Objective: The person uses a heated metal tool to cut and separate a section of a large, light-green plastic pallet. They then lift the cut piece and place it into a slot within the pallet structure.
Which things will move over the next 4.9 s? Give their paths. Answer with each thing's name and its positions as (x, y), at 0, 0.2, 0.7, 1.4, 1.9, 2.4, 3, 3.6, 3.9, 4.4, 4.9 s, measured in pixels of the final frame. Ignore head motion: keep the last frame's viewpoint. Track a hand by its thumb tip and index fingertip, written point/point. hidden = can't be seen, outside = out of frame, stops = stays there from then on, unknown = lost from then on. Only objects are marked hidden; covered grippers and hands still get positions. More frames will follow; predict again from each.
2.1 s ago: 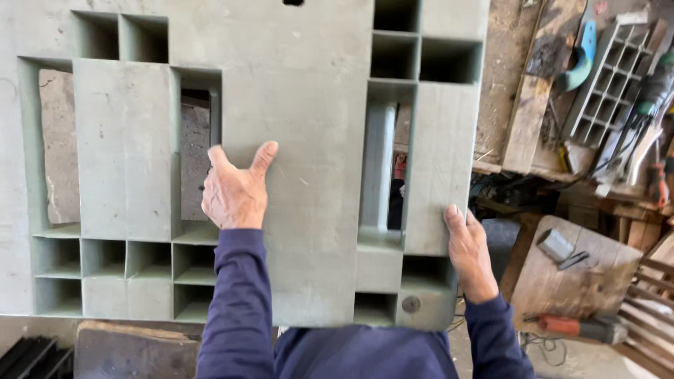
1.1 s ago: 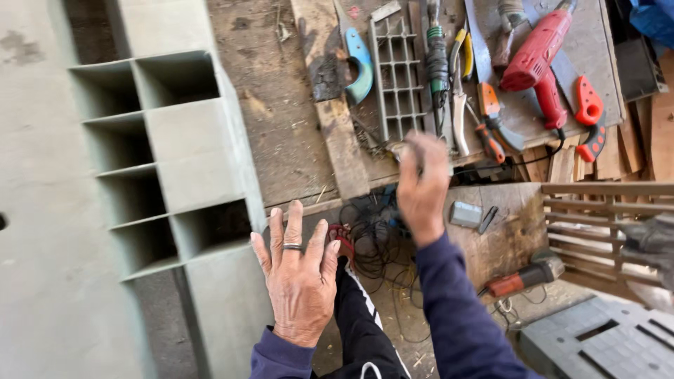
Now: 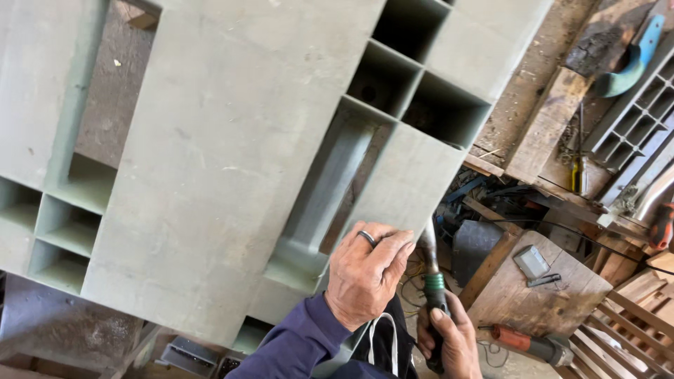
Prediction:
heated metal tool with green and black handle: (433, 278) (419, 271) (386, 156) (383, 143) (379, 150) (383, 148) (387, 144) (386, 133) (385, 132) (387, 143) (438, 240)
left hand: (411, 246)/(411, 231) (390, 242)/(389, 226) (394, 230)/(389, 212) (369, 111)/(377, 65) (381, 112)/(375, 93) (381, 113)/(375, 93) (382, 106)/(376, 88) (386, 98)/(378, 80) (389, 94)/(380, 74) (381, 112)/(372, 94) (380, 117)/(374, 98)
right hand: (435, 311)/(430, 287) (425, 279)/(411, 262) (421, 243)/(413, 235) (425, 237)/(418, 225) (410, 229)/(407, 217) (423, 232)/(413, 225) (427, 239)/(416, 232) (430, 229)/(429, 211) (433, 222)/(423, 215) (428, 234)/(434, 213) (439, 249)/(442, 226)

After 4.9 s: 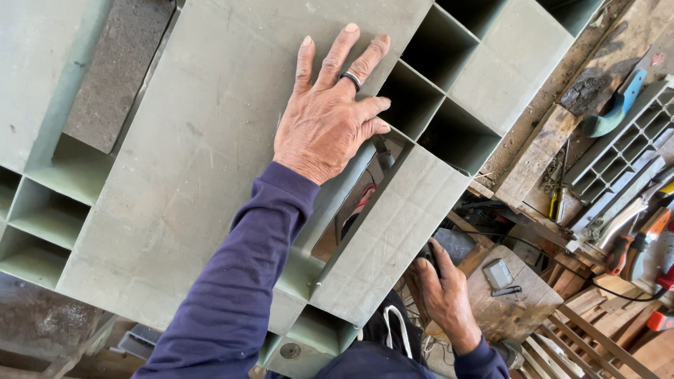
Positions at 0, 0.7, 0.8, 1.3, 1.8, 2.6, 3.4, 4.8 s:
heated metal tool with green and black handle: (423, 251) (375, 159) (373, 157) (381, 153) (419, 236) (420, 232) stops
right hand: (423, 260)/(426, 237) (406, 243)/(402, 231) (406, 241)/(404, 228) (418, 246)/(423, 227) (420, 245)/(418, 232) (421, 246)/(428, 231) (419, 240)/(426, 223) (422, 238)/(428, 223)

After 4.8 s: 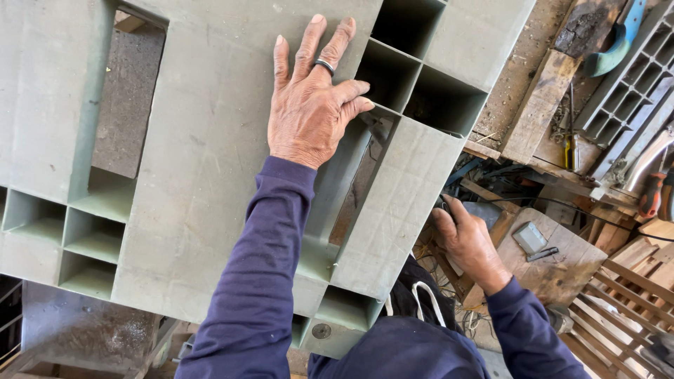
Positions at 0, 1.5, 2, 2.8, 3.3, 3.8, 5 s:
heated metal tool with green and black handle: (440, 203) (438, 207) (436, 207) (440, 212) (445, 204) (449, 200) (453, 210)
right hand: (438, 211)/(442, 196) (430, 214)/(430, 195) (431, 214)/(434, 194) (443, 228)/(446, 208) (449, 215)/(451, 199) (453, 208)/(453, 194) (451, 201)/(446, 193)

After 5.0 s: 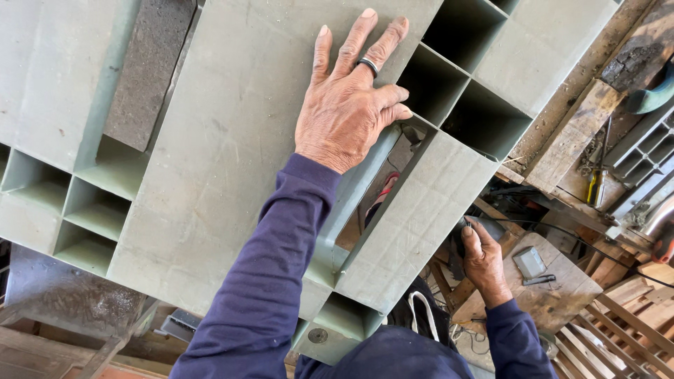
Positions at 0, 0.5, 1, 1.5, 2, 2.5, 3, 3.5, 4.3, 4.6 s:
right hand: (461, 217)/(456, 207) (460, 229)/(456, 218) (461, 237)/(467, 222) (458, 233)/(461, 221) (455, 227)/(449, 219) (460, 228)/(458, 218) (465, 245)/(459, 236) (472, 234)/(471, 224) (472, 237)/(468, 230) (473, 236)/(469, 230)

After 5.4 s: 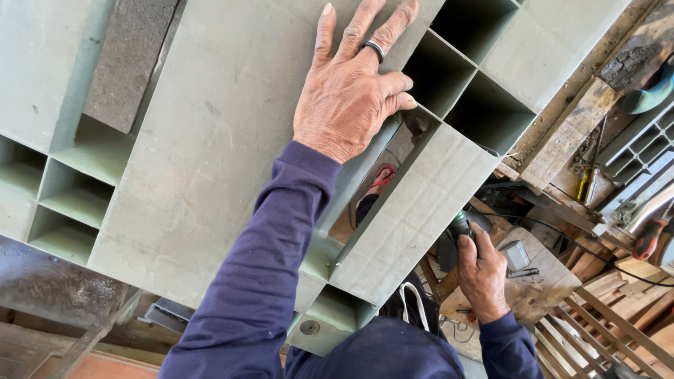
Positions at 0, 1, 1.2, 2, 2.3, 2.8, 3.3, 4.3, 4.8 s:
heated metal tool with green and black handle: (459, 220) (459, 220) (461, 219) (461, 216) (461, 217) (446, 204) (506, 228) (652, 139) outside
left hand: (413, 102)/(403, 89) (412, 101)/(401, 92) (411, 102)/(401, 91) (413, 101)/(402, 87) (413, 101)/(402, 88) (395, 101)/(391, 81) (371, 89)/(370, 66) (509, 109)/(511, 72) (576, 150)/(575, 123)
right hand: (465, 235)/(469, 223) (456, 226)/(465, 213) (459, 225)/(462, 220) (464, 222)/(463, 213) (466, 217)/(464, 213) (450, 219)/(452, 206) (513, 256)/(504, 241) (623, 185)/(606, 180) outside/(657, 144)

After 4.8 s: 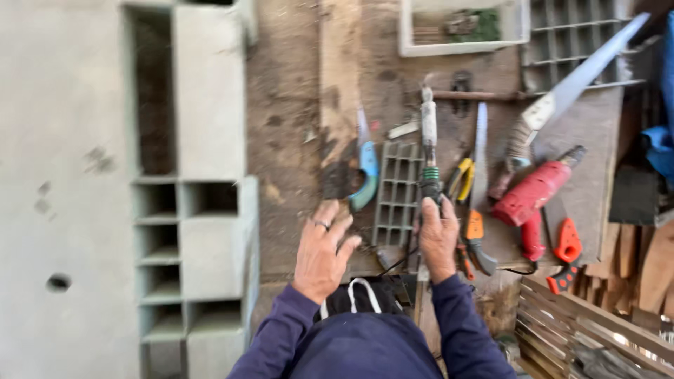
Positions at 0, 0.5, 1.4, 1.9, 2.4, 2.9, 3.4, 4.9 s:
heated metal tool with green and black handle: (430, 171) (454, 159) (435, 160) (435, 160) hidden hidden hidden hidden
left hand: (358, 239)/(350, 217) (433, 232)/(428, 208) (337, 244)/(325, 223) (208, 327)/(182, 312) (211, 314)/(190, 292) (210, 302)/(193, 278) (186, 348)/(162, 321) (83, 333)/(48, 304)
right hand: (426, 191)/(422, 191) (438, 175)/(460, 159) (331, 224)/(316, 216) (207, 261)/(198, 251) (223, 238)/(224, 238) (212, 232)/(213, 227) (170, 268)/(175, 235) (192, 281)/(201, 254)

